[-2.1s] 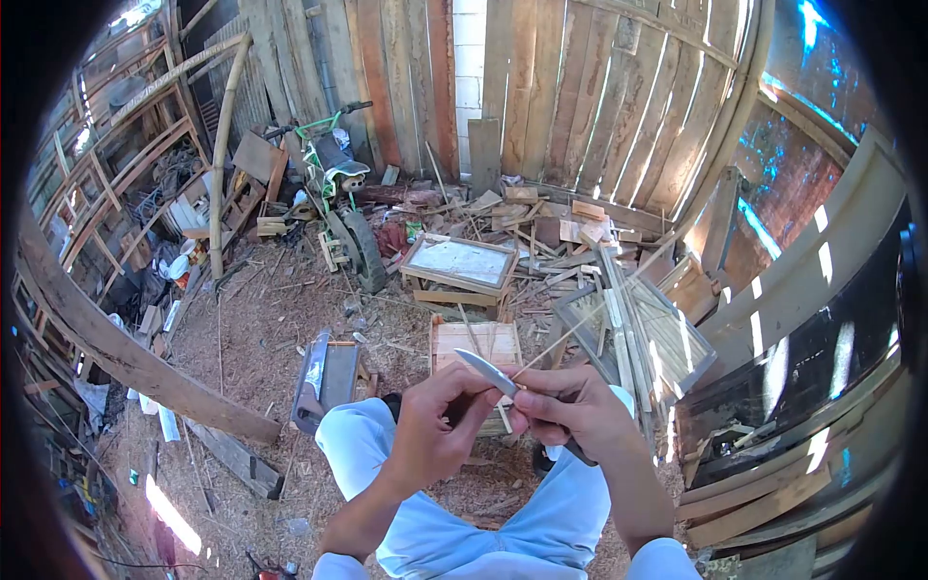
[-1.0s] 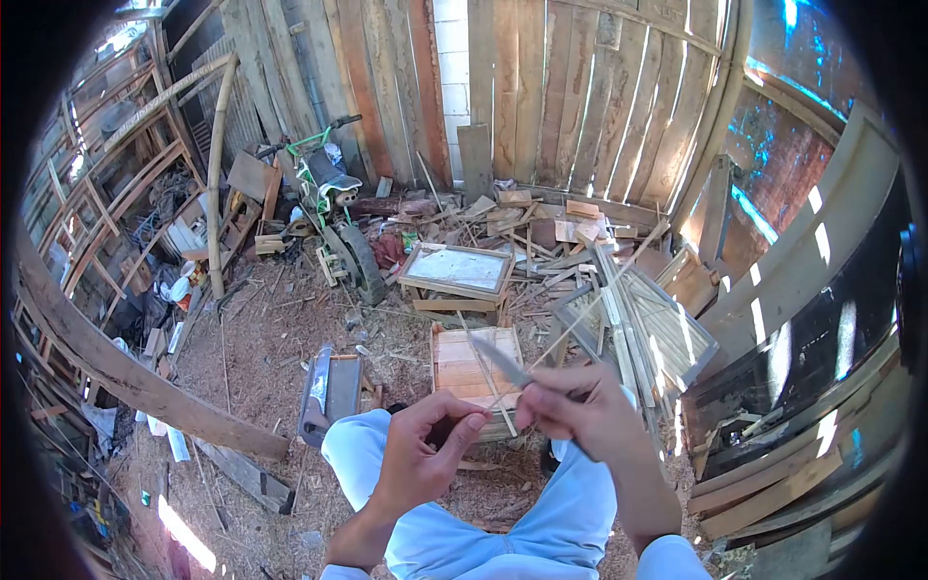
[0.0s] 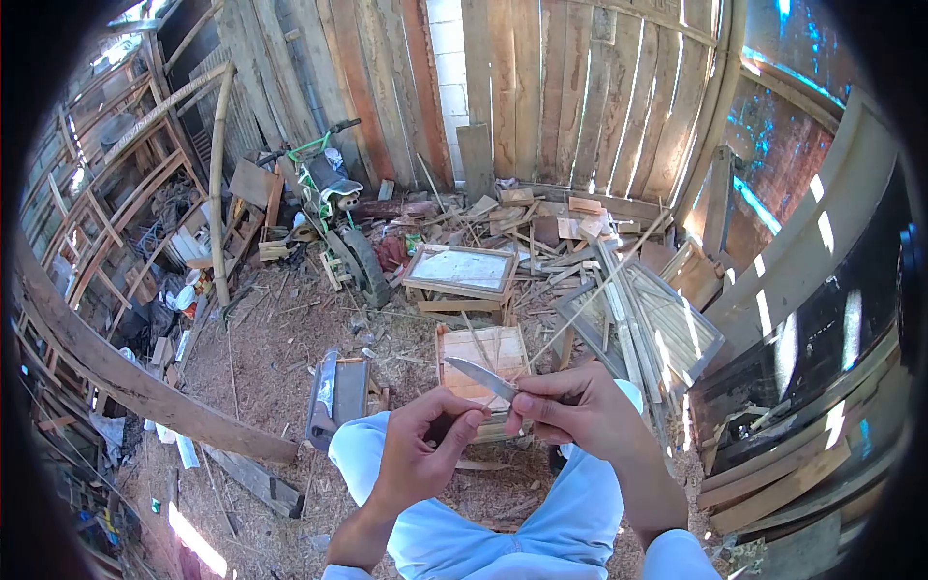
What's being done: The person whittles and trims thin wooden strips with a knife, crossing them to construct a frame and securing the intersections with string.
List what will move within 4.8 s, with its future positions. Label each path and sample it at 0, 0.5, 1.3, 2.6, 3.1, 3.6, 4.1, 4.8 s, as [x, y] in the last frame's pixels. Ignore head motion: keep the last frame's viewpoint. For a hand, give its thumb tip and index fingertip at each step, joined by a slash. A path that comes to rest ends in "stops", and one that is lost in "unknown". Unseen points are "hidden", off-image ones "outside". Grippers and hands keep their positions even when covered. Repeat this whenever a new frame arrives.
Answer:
knife with dark handle: [516, 396] [504, 405] [531, 375] [568, 338] [587, 330] [604, 318] [518, 396] [598, 314]
thin whittled bamboo stick: [583, 307] [582, 304] [568, 303] [572, 310] [572, 320] [575, 319] [577, 310] [568, 319]
left hand: [479, 414]/[479, 412] [473, 409]/[471, 409] [476, 407]/[476, 407] [463, 410]/[466, 410] [459, 411]/[457, 411] [452, 414]/[450, 414] [477, 404]/[480, 405] [454, 413]/[453, 413]
right hand: [519, 396]/[496, 391] [508, 407]/[488, 391] [532, 373]/[516, 380] [571, 335]/[550, 317] [590, 322]/[569, 331] [610, 315]/[587, 296] [519, 395]/[498, 394] [595, 316]/[574, 298]

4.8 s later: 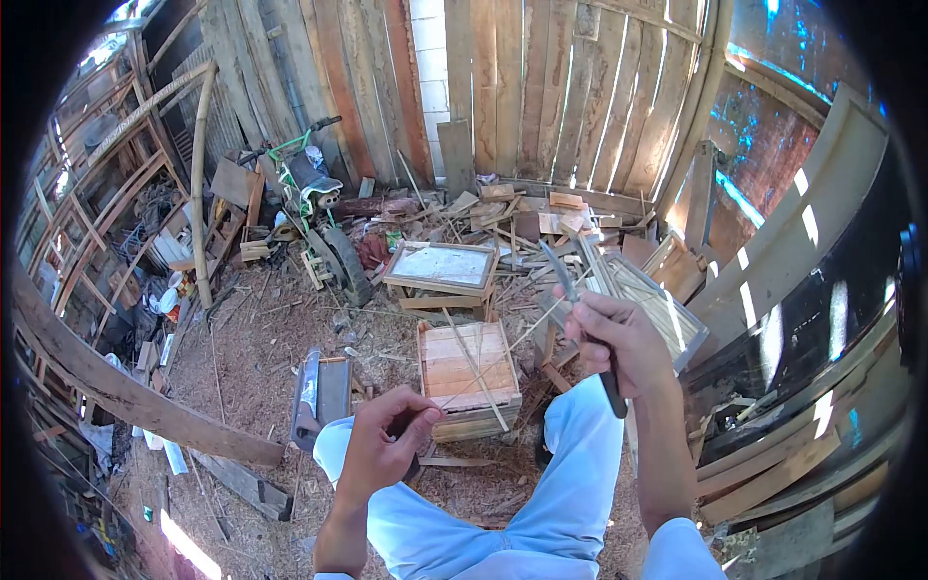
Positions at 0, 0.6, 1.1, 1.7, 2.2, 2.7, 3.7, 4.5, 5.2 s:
knife with dark handle: [579, 307] [570, 312] [517, 339] [561, 273] [485, 353] [563, 303] [549, 313] [596, 294] [490, 347]
thin whittled bamboo stick: [548, 313] [407, 232] [334, 315] [546, 284] [517, 304] [542, 305] [526, 311] [519, 308] [385, 254]
left hand: [436, 411]/[434, 411] [411, 336]/[416, 332] [402, 323]/[407, 319] [377, 383]/[376, 377] [446, 379]/[450, 376] [413, 401]/[414, 402] [402, 395]/[404, 394] [396, 394]/[396, 394] [399, 266]/[401, 267]
right hand: [576, 310]/[554, 292] [568, 307]/[558, 286] [512, 336]/[501, 335] [561, 276]/[556, 270] [488, 356]/[472, 341] [569, 298]/[548, 294] [549, 309]/[531, 311] [589, 283]/[571, 286] [466, 347]/[462, 350]

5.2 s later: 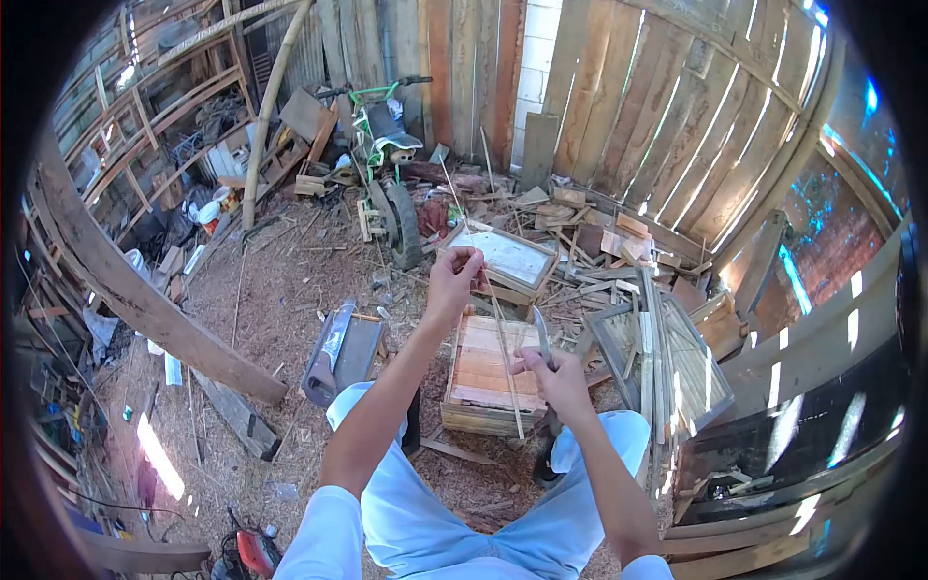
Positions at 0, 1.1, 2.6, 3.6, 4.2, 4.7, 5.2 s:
knife with dark handle: [548, 360] [561, 269] [543, 386] [617, 323] [613, 300] [599, 280] [595, 309]
thin whittled bamboo stick: [467, 232] [513, 261] hidden hidden hidden hidden hidden
flat bamboo strip: [509, 371] [509, 371] [507, 373] [474, 261] [567, 310] [553, 322] [547, 317]
left hand: [479, 249]/[479, 251] [504, 253]/[505, 254] [506, 408]/[523, 405] [380, 206]/[386, 209] [555, 309]/[563, 283] [551, 313]/[556, 295] [546, 310]/[549, 294]
right hand: [524, 352]/[518, 354] [561, 269]/[562, 270] [539, 385]/[539, 381] [593, 330]/[594, 319] [591, 305]/[595, 293] [601, 281]/[588, 282] [571, 312]/[579, 303]

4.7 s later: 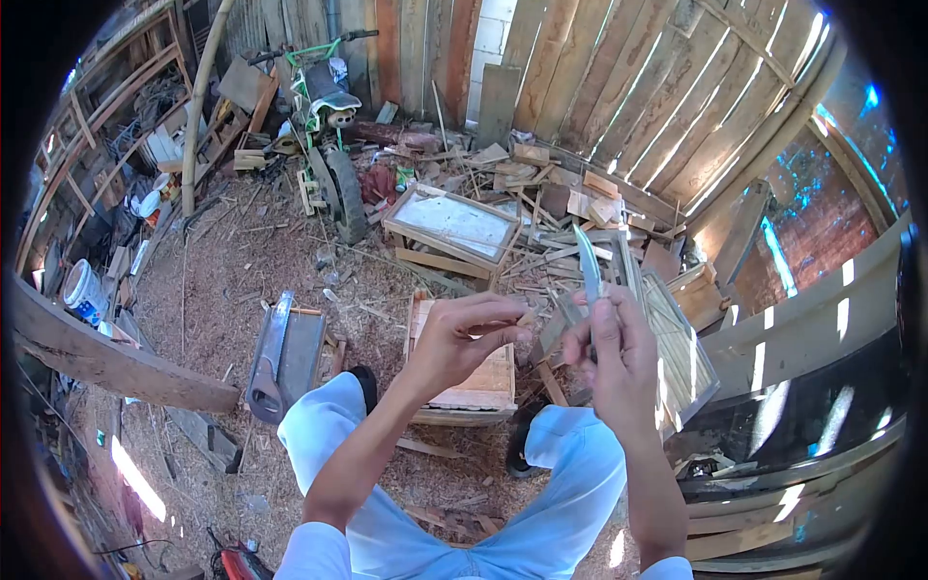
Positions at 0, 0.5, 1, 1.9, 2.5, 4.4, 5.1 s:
knife with dark handle: [594, 297] [583, 325] [547, 316] [538, 355] [545, 377] [530, 376] [533, 375]
flat bamboo strip: [522, 326] [513, 320] [488, 330] [521, 346] [525, 374] hidden [519, 372]
left hand: [522, 332]/[528, 307] [516, 328]/[519, 306] [493, 299]/[495, 279] [514, 351]/[517, 332] [516, 378]/[519, 356] unknown
right hand: [599, 302]/[578, 297] [550, 330]/[560, 314] [552, 322]/[542, 307] [541, 367]/[542, 334] [543, 394]/[539, 361] [531, 390]/[526, 351] [529, 387]/[522, 352]

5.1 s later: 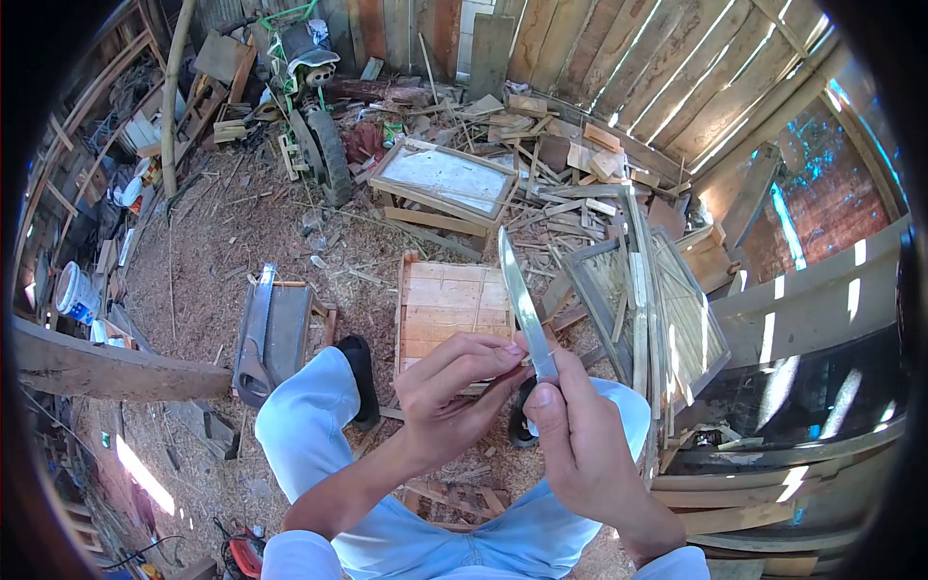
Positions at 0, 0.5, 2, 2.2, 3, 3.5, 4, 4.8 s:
knife with dark handle: [545, 370] [544, 369] [562, 353] [560, 347] [554, 325] [566, 303] [570, 284] [581, 278]
flat bamboo strip: [525, 355] [528, 357] hidden hidden [520, 347] [527, 281] [544, 264] [544, 247]
left hand: [521, 369]/[514, 353] [520, 367]/[516, 354] [509, 353]/[520, 325] [702, 215]/[695, 114] [805, 156]/[794, 94] [514, 334]/[508, 321] [519, 318]/[516, 311] [523, 326]/[519, 316]
right hand: [540, 387]/[531, 338] [539, 389]/[537, 333] [552, 388]/[564, 351] [547, 392]/[563, 382] [551, 353]/[564, 350] [566, 331]/[578, 342] [563, 306]/[576, 305] [564, 329]/[575, 328]

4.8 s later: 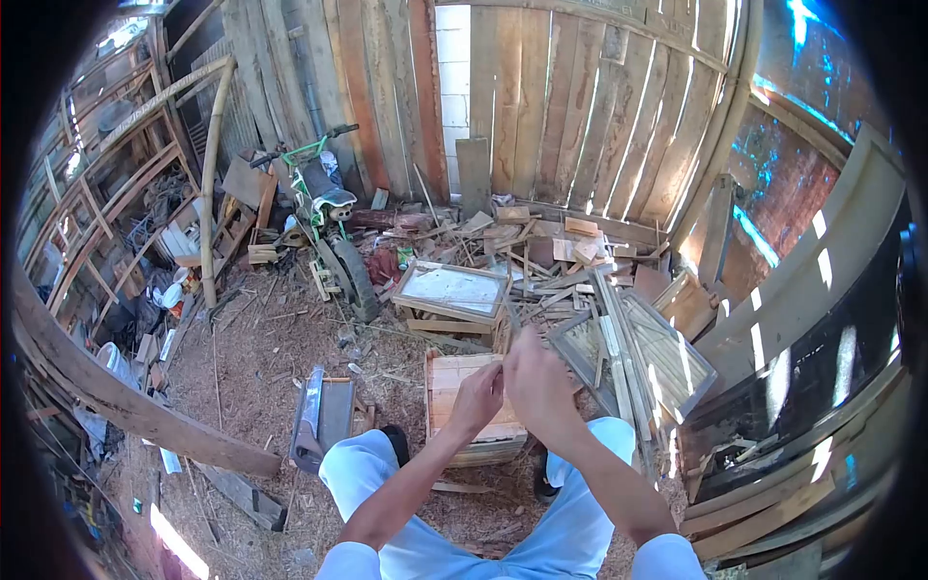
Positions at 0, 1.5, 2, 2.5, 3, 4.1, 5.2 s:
knife with dark handle: [516, 328] hidden hidden hidden [494, 427] [491, 381] [490, 377]
flat bamboo strip: [510, 322] [479, 360] [480, 359] [487, 351] [470, 351] [434, 354] [429, 353]
left hand: [505, 375]/[502, 370] [478, 322]/[473, 313] [484, 351]/[480, 344] [492, 349]/[485, 347] [474, 336]/[470, 332] [432, 345]/[430, 335] [426, 346]/[425, 340]
right hand: [512, 357]/[521, 358] [492, 405]/[494, 402] [492, 413]/[497, 412] [493, 422]/[498, 419] [495, 440]/[498, 438] [487, 394]/[493, 391] [489, 381]/[491, 380]

